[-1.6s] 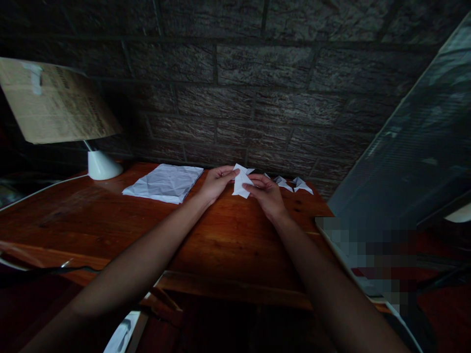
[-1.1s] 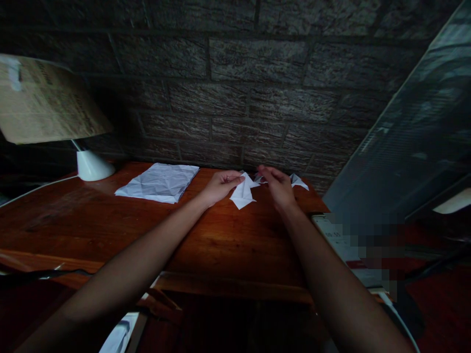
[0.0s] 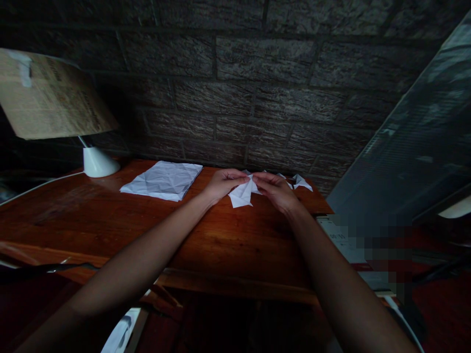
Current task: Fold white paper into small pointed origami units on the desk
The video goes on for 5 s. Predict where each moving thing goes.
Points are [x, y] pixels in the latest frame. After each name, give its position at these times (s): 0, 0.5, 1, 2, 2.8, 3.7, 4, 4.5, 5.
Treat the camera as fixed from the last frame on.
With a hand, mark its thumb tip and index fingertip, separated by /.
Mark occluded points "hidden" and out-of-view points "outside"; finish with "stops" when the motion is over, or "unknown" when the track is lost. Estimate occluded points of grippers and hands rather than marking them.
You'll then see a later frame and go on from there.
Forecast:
folded white paper origami unit: [244, 190] [244, 191] [247, 189] [247, 190] [246, 191] [248, 191] [249, 193] [247, 180] [246, 180]
left hand: [252, 179]/[249, 177] [251, 181]/[250, 180] [254, 186]/[250, 178] [254, 188]/[251, 180] [254, 187]/[250, 180] [255, 189]/[249, 183] [255, 187]/[249, 183] [248, 173]/[243, 168] [248, 173]/[243, 169]

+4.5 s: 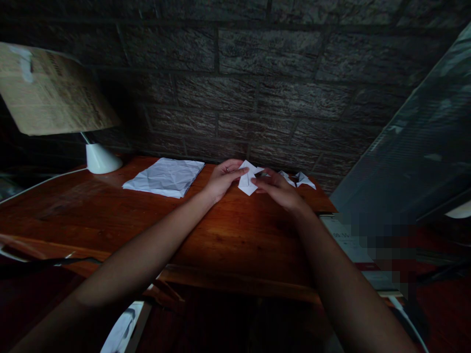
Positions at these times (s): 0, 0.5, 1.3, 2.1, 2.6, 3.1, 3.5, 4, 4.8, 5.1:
left hand: [250, 170]/[245, 165] [250, 170]/[245, 166] [248, 165]/[246, 170] [248, 169]/[244, 168] [244, 162]/[242, 168] [252, 178]/[247, 166] [254, 181]/[251, 170] [253, 178]/[252, 163] [247, 175]/[249, 175] [244, 174]/[248, 174]
right hand: [251, 180]/[251, 170] [251, 181]/[248, 178] [250, 181]/[248, 179] [247, 182]/[254, 169] [248, 181]/[253, 168] [258, 172]/[262, 165] [254, 177]/[253, 171] [253, 176]/[253, 170] [252, 180]/[260, 160] [251, 178]/[257, 162]

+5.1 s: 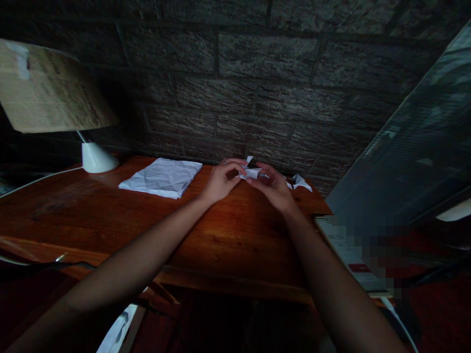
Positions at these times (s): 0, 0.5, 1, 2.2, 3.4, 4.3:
folded white paper origami unit: [249, 172] [250, 172] [247, 176] [247, 184] stops
left hand: [241, 176]/[245, 176] [243, 177]/[246, 177] [248, 176]/[246, 176] [248, 178]/[247, 174] [247, 177]/[246, 172] [250, 183]/[249, 175]
right hand: [249, 179]/[255, 164] [258, 171]/[261, 168] [260, 167]/[256, 175] [252, 180]/[250, 177] stops

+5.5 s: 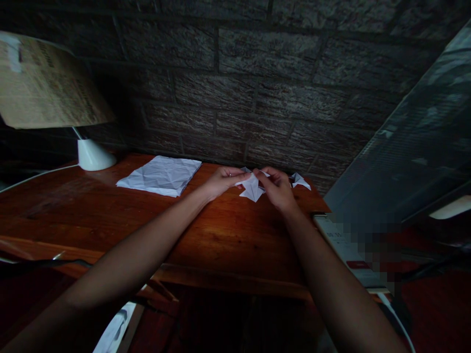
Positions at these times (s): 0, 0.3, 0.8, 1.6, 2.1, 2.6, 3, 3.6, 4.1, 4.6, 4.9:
folded white paper origami unit: [252, 185] [253, 185] [253, 182] [253, 180] [243, 177] [242, 178] [246, 177] [250, 164] [246, 162] stops
left hand: [252, 176]/[252, 179] [252, 174]/[252, 180] [251, 171]/[252, 168] [247, 172]/[245, 166] [249, 171]/[245, 164] [246, 167]/[242, 163] [252, 181]/[249, 174] [252, 178]/[248, 159] [249, 170]/[245, 168] stops
right hand: [253, 171]/[255, 180] [254, 170]/[254, 177] [256, 169]/[255, 173] [258, 169]/[259, 167] [251, 173]/[252, 173] [246, 183]/[245, 181] [251, 179]/[250, 176] [255, 174]/[256, 166] [250, 175]/[251, 174] [249, 174]/[247, 176] [250, 175]/[253, 171]

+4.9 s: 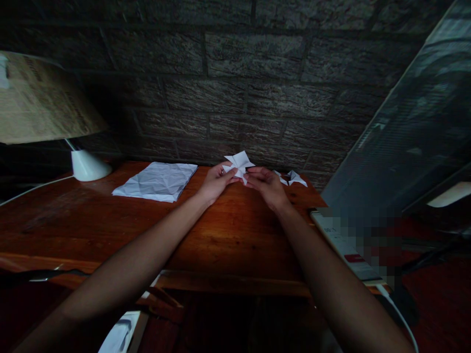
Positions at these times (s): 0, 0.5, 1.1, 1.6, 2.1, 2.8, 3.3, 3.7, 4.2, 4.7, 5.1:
folded white paper origami unit: [239, 165] [238, 166] [236, 163] [241, 164] [246, 164] [249, 167] [249, 169] [249, 163] [245, 163] stops
left hand: [242, 170]/[237, 168] [244, 174]/[237, 169] [241, 170]/[238, 168] [241, 169]/[234, 165] [241, 169]/[232, 165] [243, 172]/[245, 169] [244, 177]/[248, 172] [245, 174]/[243, 168] [241, 170]/[237, 169] [245, 174]/[239, 174] [244, 173]/[241, 176]
right hand: [244, 175]/[247, 171] [241, 175]/[247, 171] [240, 175]/[241, 174] [244, 171]/[246, 180] [250, 170]/[251, 177] [252, 171]/[252, 180] [255, 170]/[255, 178] [252, 170]/[254, 179] [247, 173]/[248, 183] [246, 174]/[245, 185] [244, 174]/[243, 186]

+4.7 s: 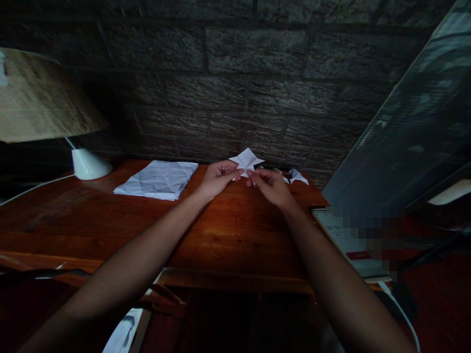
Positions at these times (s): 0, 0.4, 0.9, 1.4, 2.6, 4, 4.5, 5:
folded white paper origami unit: [247, 162] [245, 162] [249, 170] [240, 170] [240, 172] [241, 173] stops
left hand: [247, 172]/[241, 172] [246, 171]/[243, 174] [240, 169]/[239, 158] [244, 173]/[242, 161] [238, 166]/[243, 161] [242, 166]/[241, 166] [243, 172]/[239, 171] [243, 170]/[243, 173]
right hand: [248, 172]/[247, 183] [247, 172]/[245, 184] [256, 170]/[252, 163] [246, 173]/[247, 162] [246, 175]/[242, 164] [246, 175]/[242, 168] [243, 180]/[236, 168] [242, 180]/[242, 171]

